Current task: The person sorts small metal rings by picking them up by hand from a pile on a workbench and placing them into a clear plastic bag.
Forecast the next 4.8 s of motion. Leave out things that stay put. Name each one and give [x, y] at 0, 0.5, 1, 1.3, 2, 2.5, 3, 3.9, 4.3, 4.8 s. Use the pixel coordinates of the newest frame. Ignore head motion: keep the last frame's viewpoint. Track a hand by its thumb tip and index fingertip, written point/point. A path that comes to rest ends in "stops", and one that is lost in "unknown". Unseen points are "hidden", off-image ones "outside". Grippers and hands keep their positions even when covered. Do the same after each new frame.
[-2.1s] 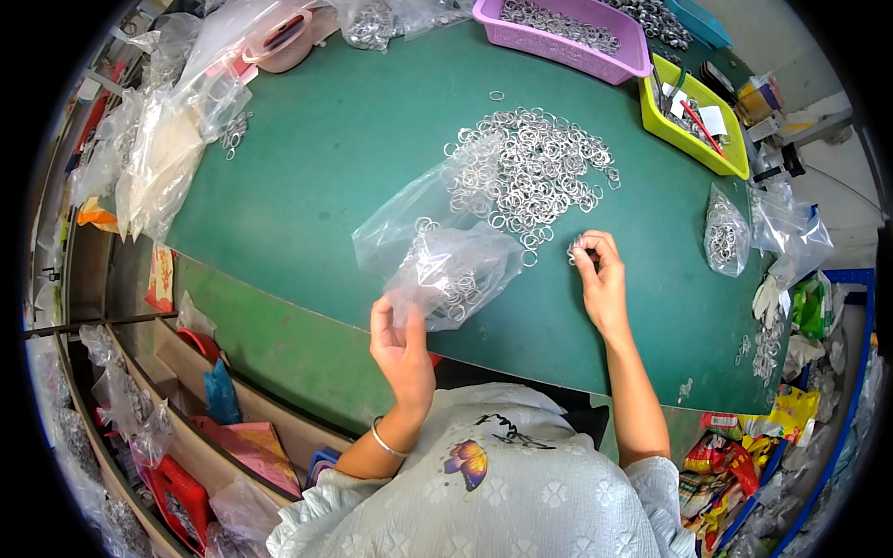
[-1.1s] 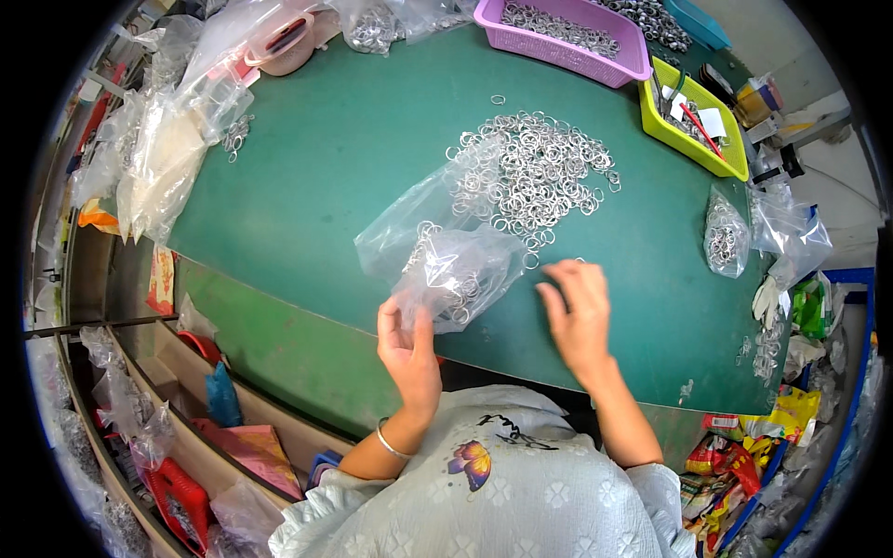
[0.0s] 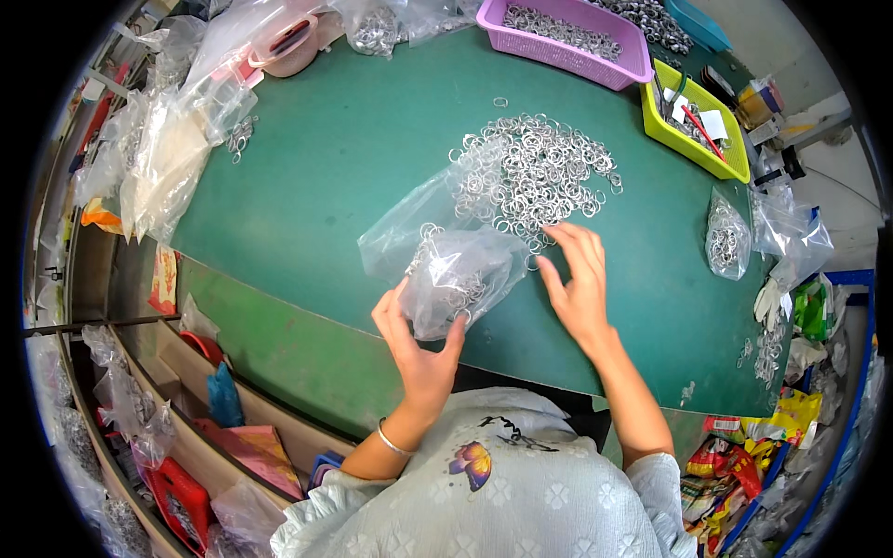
clear plastic bag of rings: [444, 251] [440, 212] [431, 245] [434, 255] [439, 252] [438, 251] [437, 252] stops
metal ring: hidden hidden hidden hidden hidden hidden [578, 224] [572, 250] [471, 289] hidden
left hand: [447, 316]/[410, 281] [392, 220]/[375, 194] [411, 289]/[391, 263] [430, 312]/[409, 285] [450, 322]/[422, 285] [448, 322]/[424, 287] [443, 321]/[421, 289] [443, 323]/[422, 290] [438, 319]/[419, 291] [409, 310]/[401, 293]
right hand: [534, 271]/[540, 238] [548, 264]/[544, 242] [568, 277]/[571, 257] [611, 270]/[611, 260] [592, 261]/[598, 258] [588, 247]/[593, 244] [578, 231]/[579, 217] [573, 255]/[569, 245] [497, 288]/[483, 279] [561, 289]/[559, 276]

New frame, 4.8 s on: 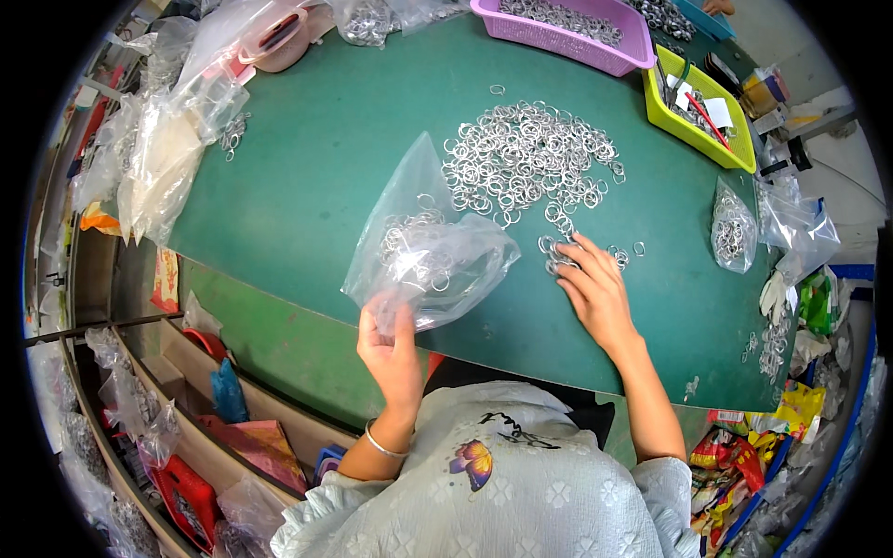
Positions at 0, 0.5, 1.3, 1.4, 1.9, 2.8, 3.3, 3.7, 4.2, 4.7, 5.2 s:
metal ring: hidden hidden hidden hidden hidden hidden [597, 264] [547, 283] hidden hidden hidden
metal ring: hidden hidden hidden hidden hidden hidden hidden hidden hidden [622, 264] [504, 284]
left hand: [405, 306]/[396, 289] [402, 311]/[394, 296] [412, 314]/[402, 298] [413, 315]/[402, 299] [421, 317]/[410, 303] unknown
right hand: [562, 281]/[560, 267] [581, 250]/[592, 229] [594, 251]/[593, 241] [586, 258]/[586, 246] [559, 261]/[563, 241] [607, 249]/[606, 238] [606, 269]/[608, 262] [554, 284]/[556, 278] [611, 267]/[612, 253] [616, 268]/[614, 262] [522, 291]/[524, 280]

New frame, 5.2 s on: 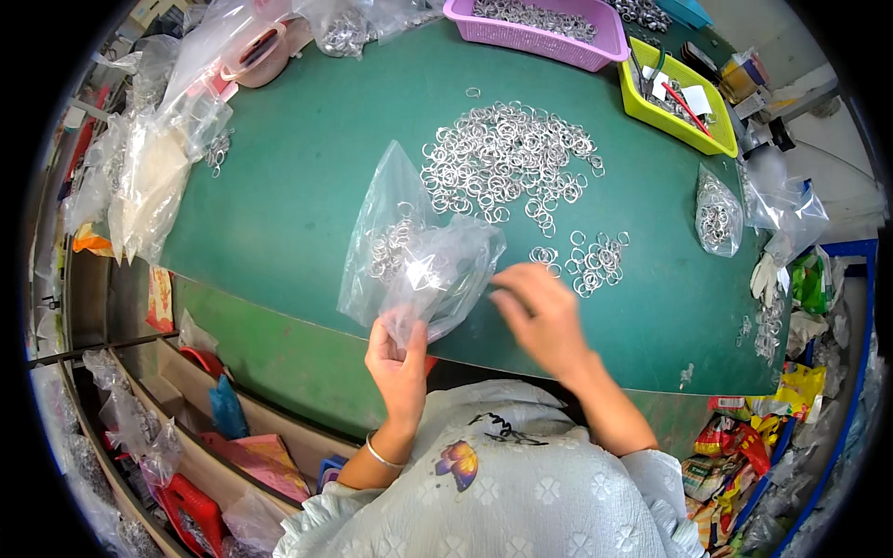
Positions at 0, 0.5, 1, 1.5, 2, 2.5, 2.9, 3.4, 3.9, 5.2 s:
metal ring: hidden hidden [617, 262] [621, 263] [472, 296] hidden hidden hidden hidden hidden
metal ring: hidden hidden hidden hidden hidden hidden [604, 266] [456, 285] hidden hidden
right hand: [506, 289]/[508, 278] [624, 263]/[626, 263] [616, 267]/[622, 263] [622, 264]/[620, 260] [492, 314]/[492, 292] [616, 268]/[618, 255] [609, 269]/[612, 261] [492, 297]/[486, 279] [602, 267]/[608, 255] [588, 254]/[595, 247]

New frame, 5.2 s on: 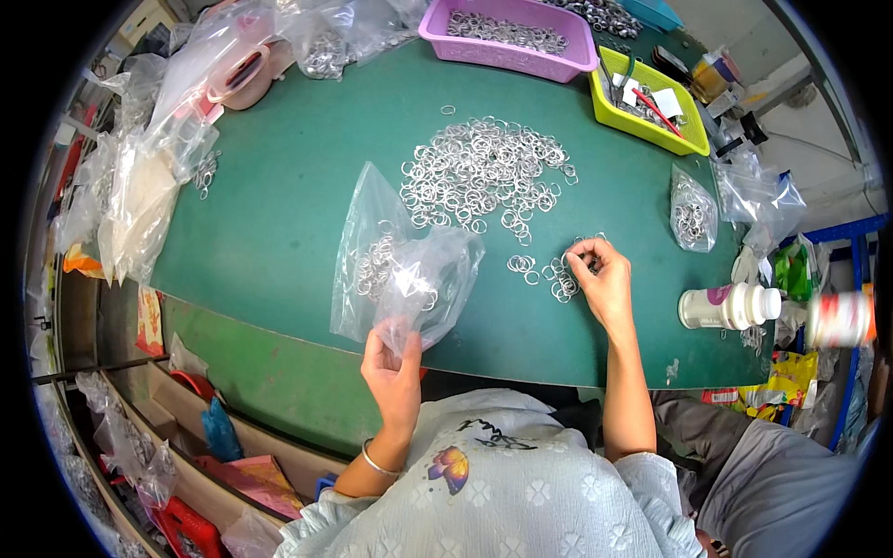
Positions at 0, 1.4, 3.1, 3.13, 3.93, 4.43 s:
metal ring: hidden hidden [533, 236] [538, 237] [450, 290] hidden
right hand: [567, 260]/[573, 253] [557, 275]/[562, 267] [537, 238]/[542, 229] [540, 239]/[544, 231] [453, 301]/[455, 283] [542, 271]/[546, 254]

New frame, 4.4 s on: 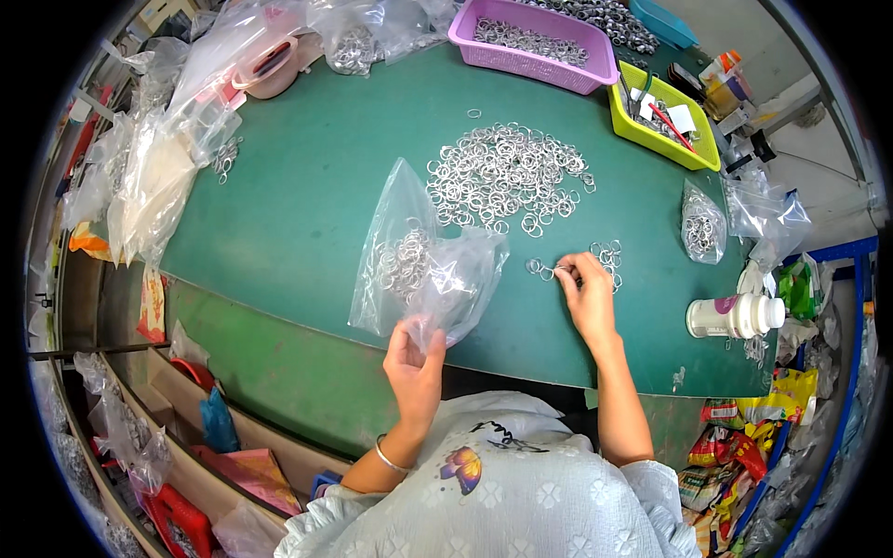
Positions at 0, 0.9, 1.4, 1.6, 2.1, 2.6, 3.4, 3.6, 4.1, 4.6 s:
white drink bottle: [734, 315] [734, 315] [732, 303] [729, 286] [741, 242] [758, 268] [749, 189] [744, 192] [734, 195] [746, 191]
metal ring: [547, 272] [475, 289] hidden hidden hidden hidden hidden hidden hidden hidden
left hand: [441, 335]/[429, 317] [430, 326]/[421, 308] [509, 332]/[474, 309] [560, 299]/[552, 269] [578, 275]/[579, 247] [552, 274]/[555, 244] [577, 301]/[583, 274] [579, 302]/[585, 280] [765, 371]/[769, 370] [741, 336]/[749, 335]
right hand: [556, 275]/[561, 258] [487, 299]/[489, 284] [687, 306]/[732, 331] [683, 284]/[740, 308] [703, 254]/[747, 264] [734, 269]/[755, 271] [729, 185]/[752, 192] [725, 187]/[749, 193] [716, 192]/[742, 195] [738, 251]/[770, 244]

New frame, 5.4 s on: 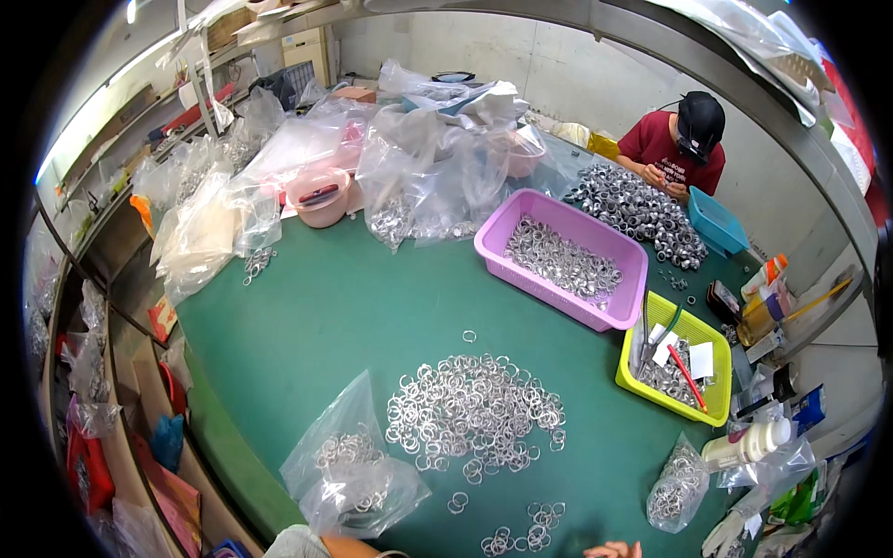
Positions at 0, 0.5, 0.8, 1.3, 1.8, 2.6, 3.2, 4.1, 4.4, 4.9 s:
handful of metal rings: hidden hidden hidden hidden hidden [525, 439] [537, 482] [535, 521] [578, 515] [563, 531]
left hand: [414, 500]/[430, 495] [440, 487]/[453, 482] [457, 490]/[472, 484] [505, 515]/[522, 510] [516, 496]/[525, 470] [491, 465]/[493, 429] [496, 483]/[505, 449] [466, 528]/[493, 524] [367, 542]/[360, 537] [341, 487]/[321, 451]
right hand: [583, 553]/[638, 538] outside/[622, 551] outside/[620, 550] outside/[592, 551] [550, 545]/[563, 527] [502, 457]/[506, 425] [557, 446]/[571, 414] [531, 530]/[543, 517] [603, 503]/[609, 490] [478, 522]/[483, 501]

